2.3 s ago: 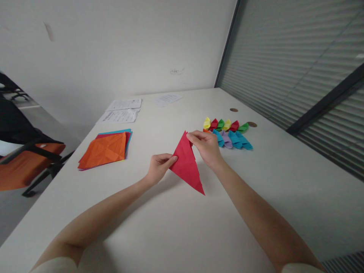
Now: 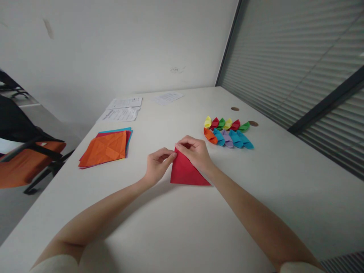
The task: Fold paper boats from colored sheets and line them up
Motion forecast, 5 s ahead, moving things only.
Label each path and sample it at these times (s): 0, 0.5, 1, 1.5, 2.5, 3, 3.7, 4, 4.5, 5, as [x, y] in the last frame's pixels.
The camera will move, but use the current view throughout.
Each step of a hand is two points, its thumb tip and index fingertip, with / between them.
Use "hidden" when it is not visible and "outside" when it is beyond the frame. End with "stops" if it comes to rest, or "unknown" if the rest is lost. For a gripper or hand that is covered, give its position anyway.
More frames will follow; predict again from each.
red paper sheet: [184, 171] [181, 160] [180, 161] [180, 164] [179, 157] [182, 152] [180, 155] [162, 140] [165, 143] [166, 142]
left hand: [177, 155]/[177, 156] [174, 150]/[173, 159] [170, 146]/[171, 150] [168, 142]/[170, 146] [173, 148]/[173, 150] [177, 153]/[176, 160] [180, 162]/[178, 168] [166, 147]/[168, 154] [168, 151]/[169, 156] [169, 150]/[169, 156]
right hand: [176, 145]/[176, 148] [178, 157]/[181, 159] [178, 158]/[182, 160] [179, 161]/[182, 162] [178, 156]/[181, 158] [181, 149]/[185, 150] [180, 153]/[184, 155] [198, 137]/[196, 119] [193, 142]/[193, 137] [193, 147]/[188, 136]

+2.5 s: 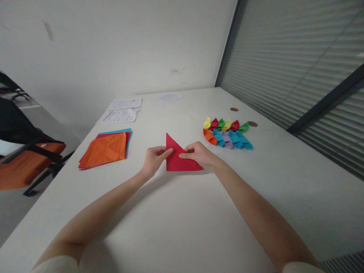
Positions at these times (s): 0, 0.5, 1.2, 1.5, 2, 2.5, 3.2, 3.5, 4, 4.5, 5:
red paper sheet: [179, 158] [181, 152] [180, 155] [162, 141] [165, 143] [165, 143] [163, 142] [164, 140] [165, 141] [165, 141] [187, 171]
left hand: [173, 148]/[173, 151] [177, 153]/[176, 160] [180, 162]/[177, 168] [166, 147]/[167, 155] [168, 151]/[169, 157] [169, 150]/[169, 157] [166, 148]/[168, 154] [167, 147]/[169, 155] [169, 149]/[171, 156] [169, 148]/[171, 155] [186, 177]/[181, 184]
right hand: [178, 157]/[181, 158] [181, 149]/[184, 151] [180, 153]/[183, 156] [197, 137]/[195, 120] [193, 143]/[192, 137] [192, 148]/[188, 136] [190, 138]/[189, 129] [185, 140]/[181, 131] [188, 133]/[189, 136] [190, 132]/[190, 138] [175, 159]/[179, 157]

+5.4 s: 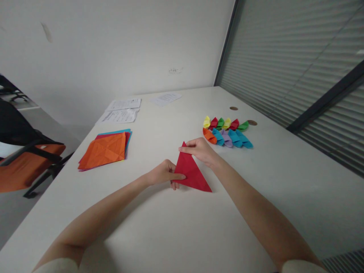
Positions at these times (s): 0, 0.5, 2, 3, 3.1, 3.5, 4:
red paper sheet: [189, 171] [189, 171] [185, 172] [173, 156] [172, 155] [175, 168] [170, 161]
left hand: [188, 178]/[181, 186] [188, 178]/[181, 185] [182, 159]/[178, 168] [166, 147]/[170, 150] [165, 146]/[168, 151] [177, 159]/[180, 163] [171, 149]/[171, 156]
right hand: [177, 149]/[186, 155] [177, 148]/[181, 154] [180, 139]/[178, 142] [191, 130]/[190, 133] [198, 126]/[196, 129] [179, 154]/[182, 158] [187, 144]/[191, 149]

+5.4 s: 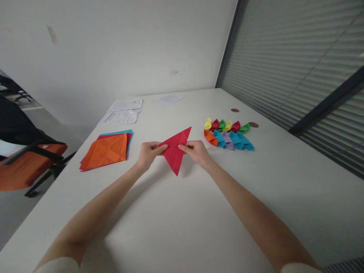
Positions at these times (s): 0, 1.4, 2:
right hand: [177, 145]/[183, 153] [178, 144]/[180, 146] [174, 154]/[176, 154]

